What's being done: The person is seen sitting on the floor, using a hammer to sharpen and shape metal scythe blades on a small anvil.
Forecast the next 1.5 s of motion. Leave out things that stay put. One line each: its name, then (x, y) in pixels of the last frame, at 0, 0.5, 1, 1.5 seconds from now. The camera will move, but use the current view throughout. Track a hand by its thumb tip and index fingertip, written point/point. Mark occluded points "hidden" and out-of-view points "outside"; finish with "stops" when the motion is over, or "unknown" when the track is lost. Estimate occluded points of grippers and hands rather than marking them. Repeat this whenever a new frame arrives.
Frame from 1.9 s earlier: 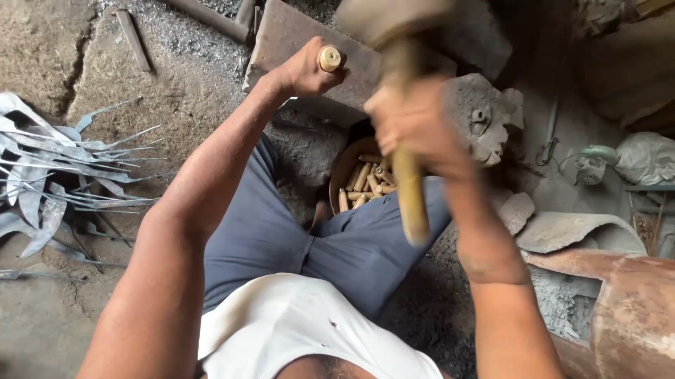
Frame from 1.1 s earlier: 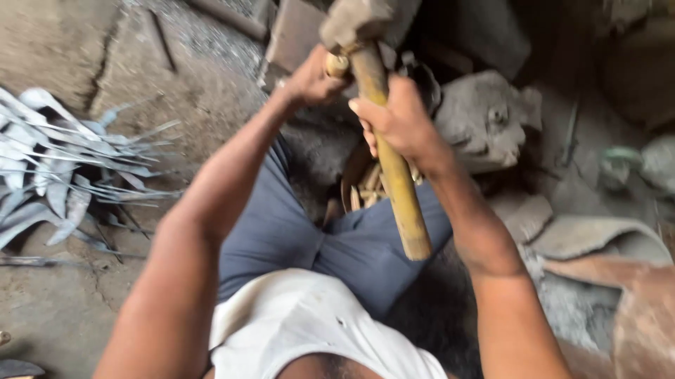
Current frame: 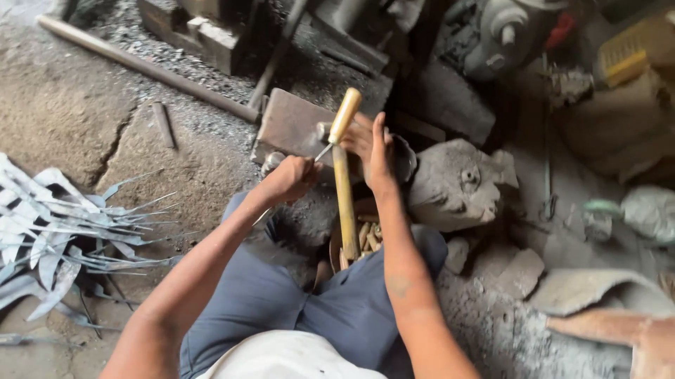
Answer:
curved metal sickle blade: (306, 171) (333, 194) (335, 206) (237, 138)
short wooden tool handle: (345, 115) (412, 146) (405, 154) (337, 178)
left hand: (322, 164)/(311, 173) (315, 211)/(327, 220) (327, 219)/(341, 225) (264, 120)/(261, 139)
right hand: (371, 116)/(355, 124) (436, 114)/(432, 129) (423, 121)/(421, 137) (346, 156)/(358, 157)

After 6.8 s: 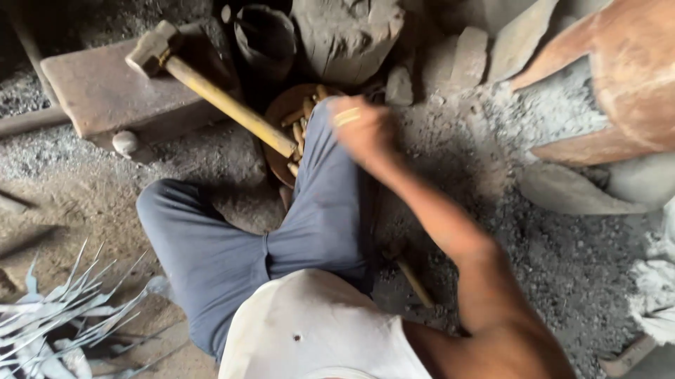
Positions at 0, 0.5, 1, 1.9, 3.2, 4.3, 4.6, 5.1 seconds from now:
sledge hammer with yellow handle: (211, 92) (211, 92) (188, 122) (167, 128) (108, 109) (176, 158) (136, 124) (172, 137)
curved metal sickle blade: hidden (25, 201) (124, 177) (136, 181) (140, 170) (150, 152) (179, 157) (192, 145)
short wooden tool handle: (346, 117) (417, 55) (439, 157) stops
right hand: (336, 128)/(337, 128) (396, 64)/(409, 61) (196, 116)/(201, 116) (193, 132)/(201, 120) (165, 105)/(184, 103) (208, 148)/(218, 140) (189, 100)/(211, 106) (203, 91)/(223, 116)

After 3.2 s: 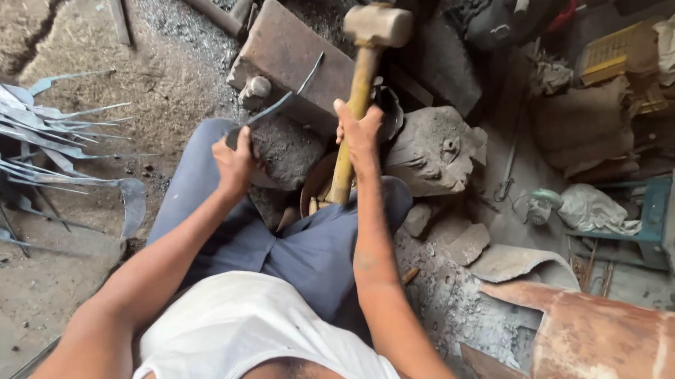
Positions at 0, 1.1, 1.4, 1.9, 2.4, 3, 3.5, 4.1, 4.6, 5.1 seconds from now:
sledge hammer with yellow handle: (358, 100) (334, 150) (380, 130) (355, 140) (345, 145) (354, 160) (351, 141) (359, 135) (341, 144) (341, 144)
curved metal sickle blade: (258, 117) (281, 114) (293, 134) (308, 135) (306, 132) (271, 132) (268, 142) (282, 148) (223, 152) (204, 147)
left hand: (253, 133)/(253, 135) (263, 135)/(264, 129) (279, 164)/(283, 140) (289, 167)/(297, 140) (287, 167)/(297, 142) (258, 144)/(259, 149) (258, 156)/(257, 151) (262, 172)/(272, 150) (215, 165)/(224, 174) (187, 162)/(202, 169)
right hand: (334, 104)/(342, 112) (316, 147)/(326, 147) (361, 120)/(361, 132) (358, 116)/(346, 138) (342, 125)/(339, 144) (355, 116)/(344, 135) (341, 103)/(329, 124) (352, 89)/(338, 112) (347, 134)/(350, 150) (370, 193)/(353, 202)

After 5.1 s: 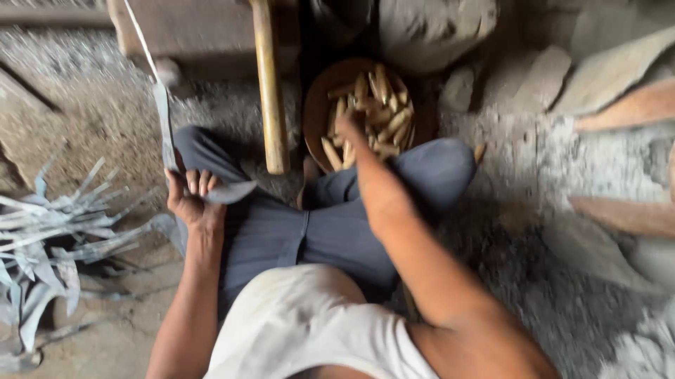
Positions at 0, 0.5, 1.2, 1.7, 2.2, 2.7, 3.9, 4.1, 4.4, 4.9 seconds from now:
sledge hammer with yellow handle: (267, 68) (267, 68) (267, 68) (267, 68) (267, 68) (267, 68) (267, 68) (267, 68) (267, 68) (282, 96)
curved metal sickle blade: (169, 147) (190, 130) (242, 175) (240, 175) (239, 173) (252, 179) (223, 109) (219, 98) (211, 92) (179, 119)
short wooden tool handle: hidden (360, 59) (406, 26) (408, 22) (399, 26) (374, 30) (205, 35) (188, 24) (183, 29) (150, 33)
left hand: (165, 169)/(179, 169) (177, 157)/(200, 164) (216, 201)/(231, 216) (211, 202)/(227, 209) (206, 203)/(220, 189) (235, 204)/(246, 196) (216, 33)/outside outside/(223, 17) (216, 1)/(217, 24) (196, 23)/(185, 47)
right hand: (383, 98)/(371, 117) (369, 39)/(368, 42) outside outside outside outside (205, 53)/(216, 32) (216, 86)/(220, 74) (211, 84)/(216, 76) (282, 78)/(283, 81)

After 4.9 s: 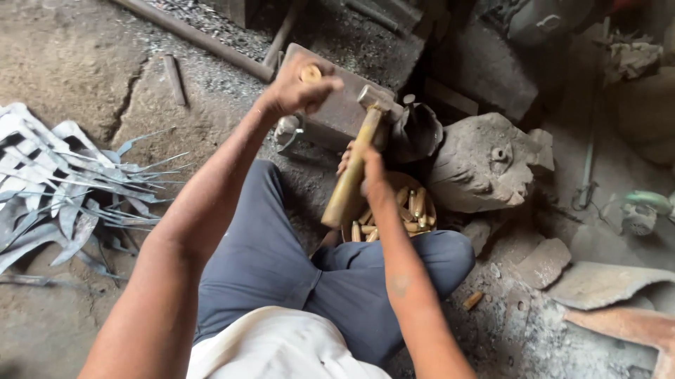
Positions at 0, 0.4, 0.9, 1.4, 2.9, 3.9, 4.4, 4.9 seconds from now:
sledge hammer with yellow handle: (358, 153) (373, 158) (487, 155) (466, 185) (397, 98) (358, 141) (351, 144) (426, 262)
curved metal sickle blade: (292, 135) (291, 187) (301, 191) (326, 147) hidden hidden hidden (289, 181)
short wooden tool handle: (310, 76) (349, 123) (355, 130) (357, 106) (326, 91) (329, 102) (319, 99) (346, 109)
left hand: (344, 82)/(324, 92) (367, 136)/(360, 131) (368, 143)/(355, 136) (364, 121)/(356, 122) (353, 101)/(342, 108) (355, 109)/(352, 110) (350, 115)/(349, 112) (370, 113)/(359, 116)
right hand: (359, 141)/(356, 144) (379, 120)/(371, 131) (446, 158)/(452, 151) (430, 203)/(431, 182) (373, 103)/(382, 98) (355, 119)/(364, 124) (361, 129)/(366, 131) (404, 249)/(412, 244)

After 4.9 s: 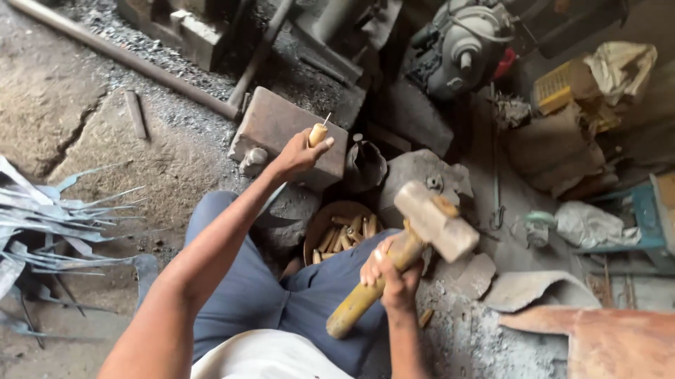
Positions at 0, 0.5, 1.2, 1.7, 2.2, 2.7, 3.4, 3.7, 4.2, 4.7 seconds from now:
sledge hammer with yellow handle: (399, 256) (436, 313) (436, 307) (419, 275) (430, 287) (442, 337) (430, 316) (434, 303) (431, 298) (434, 290)
curved metal sickle blade: (274, 197) (296, 225) hidden hidden hidden (291, 216) stops
short wooden tool handle: (317, 135) (305, 150) (295, 162) stops
short flat metal bar: (136, 115) (136, 115) (136, 115) (136, 85) (253, 155) (287, 169) (281, 146) (278, 148) (314, 111) (309, 117)
left hand: (329, 141)/(319, 145) (306, 144)/(296, 155) (270, 145)/(264, 157) (144, 93)/(117, 80) (239, 161)/(243, 159) (290, 168)/(283, 171) (281, 143)/(270, 147) (277, 148)/(270, 149) (299, 112)/(299, 106) (299, 123)/(298, 118)
right hand: (376, 252)/(381, 247) (403, 302)/(412, 299) (422, 302)/(429, 300) (409, 274)/(415, 271) (412, 285)/(418, 284) (414, 327)/(425, 323) (402, 295)/(415, 297) (402, 286)/(414, 284) (392, 281)/(403, 281) (397, 274)/(406, 273)

